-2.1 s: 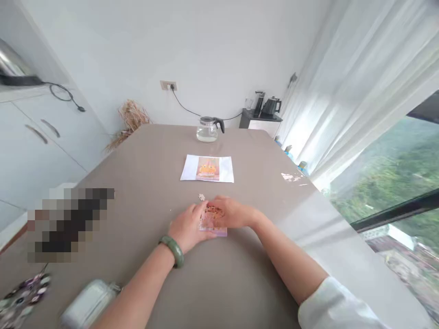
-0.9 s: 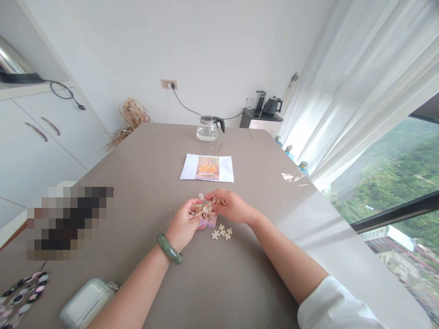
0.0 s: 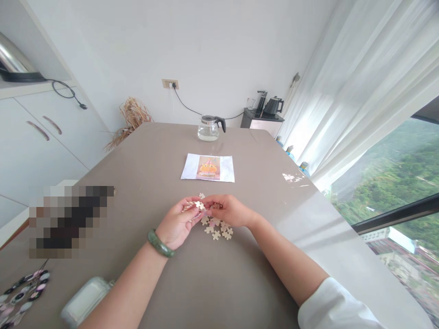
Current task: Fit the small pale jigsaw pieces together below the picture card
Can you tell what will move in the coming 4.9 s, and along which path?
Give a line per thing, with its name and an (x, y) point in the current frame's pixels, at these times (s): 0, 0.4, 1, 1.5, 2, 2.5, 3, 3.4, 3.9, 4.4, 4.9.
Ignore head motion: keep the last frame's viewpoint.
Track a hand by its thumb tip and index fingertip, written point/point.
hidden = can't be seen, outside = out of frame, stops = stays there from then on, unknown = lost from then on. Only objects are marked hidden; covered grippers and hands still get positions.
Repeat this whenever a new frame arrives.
left hand: (200, 207)/(200, 200) (197, 203)/(201, 207) (195, 200)/(204, 198) (204, 213)/(201, 194) (204, 223)/(204, 218) (206, 217)/(208, 205) (203, 209)/(204, 208) (204, 209)/(205, 210) (199, 214)/(195, 208) (203, 217)/(205, 211) (204, 211)/(204, 209)
right hand: (210, 213)/(200, 205) (213, 200)/(207, 196) (212, 201)/(201, 194) (219, 231)/(213, 209) (216, 217)/(208, 217) (217, 204)/(208, 203) (215, 204)/(211, 204) (212, 206)/(209, 206) (215, 208)/(213, 211) (210, 213)/(202, 209) (212, 205)/(208, 210)

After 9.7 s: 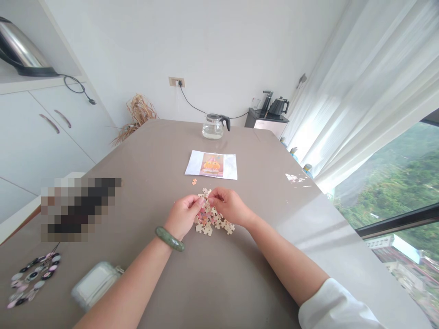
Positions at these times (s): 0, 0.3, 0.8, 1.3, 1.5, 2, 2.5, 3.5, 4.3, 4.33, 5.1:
left hand: (203, 199)/(204, 206) (203, 202)/(207, 199) (207, 221)/(204, 217) (209, 206)/(209, 202) (208, 204)/(208, 202) (201, 199)/(202, 208) (208, 217)/(198, 200) (209, 207)/(209, 199) (205, 202)/(205, 206) stops
right hand: (213, 199)/(211, 203) (216, 199)/(210, 203) (218, 226)/(215, 214) (219, 201)/(211, 199) (217, 201)/(210, 198) (218, 195)/(218, 198) (204, 205)/(204, 192) (215, 196)/(209, 194) (211, 204)/(203, 194) stops

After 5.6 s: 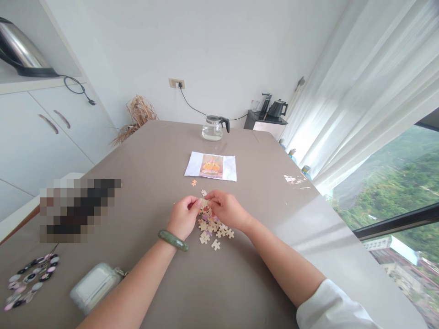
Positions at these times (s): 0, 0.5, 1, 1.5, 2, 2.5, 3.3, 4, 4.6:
pile of small pale jigsaw pieces: (212, 223) (212, 224) (212, 225) (213, 224) (213, 224) (214, 222) (217, 221) (210, 212) (215, 217)
left hand: (202, 202)/(202, 206) (202, 202)/(201, 206) (206, 202)/(207, 206) (206, 202)/(206, 210) (205, 201)/(207, 211) (199, 201)/(202, 201) (210, 244)/(210, 202) (210, 217)/(210, 205) (207, 204)/(206, 204)
right hand: (213, 203)/(206, 200) (212, 204)/(207, 199) (208, 205)/(208, 211) (209, 207)/(210, 214) (212, 204)/(210, 209) (224, 205)/(225, 210) (230, 229)/(221, 203) (218, 215)/(212, 210) (219, 201)/(218, 207)

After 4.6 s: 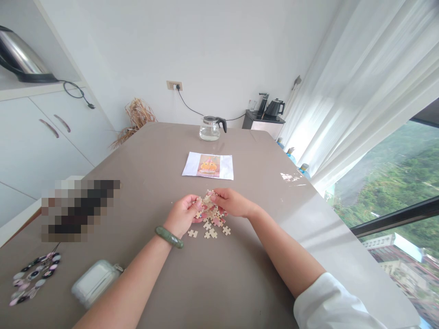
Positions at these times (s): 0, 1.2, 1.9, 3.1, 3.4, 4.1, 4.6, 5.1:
left hand: (203, 202)/(203, 203) (205, 204)/(205, 209) (201, 202)/(206, 194) (204, 204)/(204, 201) (205, 207)/(203, 213) (206, 215)/(205, 204) (204, 216)/(203, 211) (205, 207)/(205, 203)
right hand: (215, 199)/(214, 205) (211, 197)/(211, 203) (214, 205)/(203, 199) (213, 203)/(207, 201) (212, 199)/(212, 204) (214, 208)/(207, 204) (212, 220)/(205, 207) (216, 200)/(208, 199)

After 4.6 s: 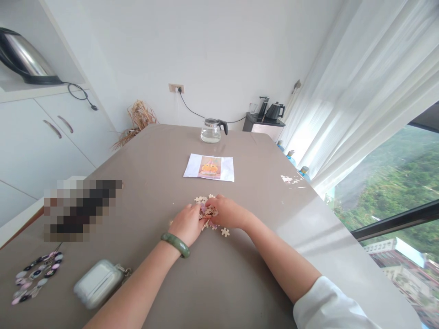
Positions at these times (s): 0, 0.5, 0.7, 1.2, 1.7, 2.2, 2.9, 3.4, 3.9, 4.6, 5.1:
pile of small pale jigsaw pieces: (209, 214) (211, 216) (211, 216) (210, 218) (208, 218) (214, 222) (210, 219) (209, 220) (206, 216) (205, 217) (209, 215)
left hand: (205, 217)/(204, 212) (206, 208)/(206, 204) (206, 206)/(205, 206) (203, 207)/(205, 204) (209, 224)/(203, 210) (202, 208)/(204, 205) (206, 224)/(198, 199) (209, 224)/(208, 208) (203, 211)/(207, 200) (201, 203)/(204, 204) (211, 224)/(206, 202)
right hand: (213, 221)/(206, 208) (217, 201)/(210, 200) (214, 200)/(211, 200) (215, 201)/(207, 197) (205, 216)/(202, 206) (211, 203)/(205, 198) (215, 227)/(202, 202) (215, 239)/(212, 216) (214, 209)/(207, 204) (213, 200)/(205, 199) (222, 207)/(209, 202)

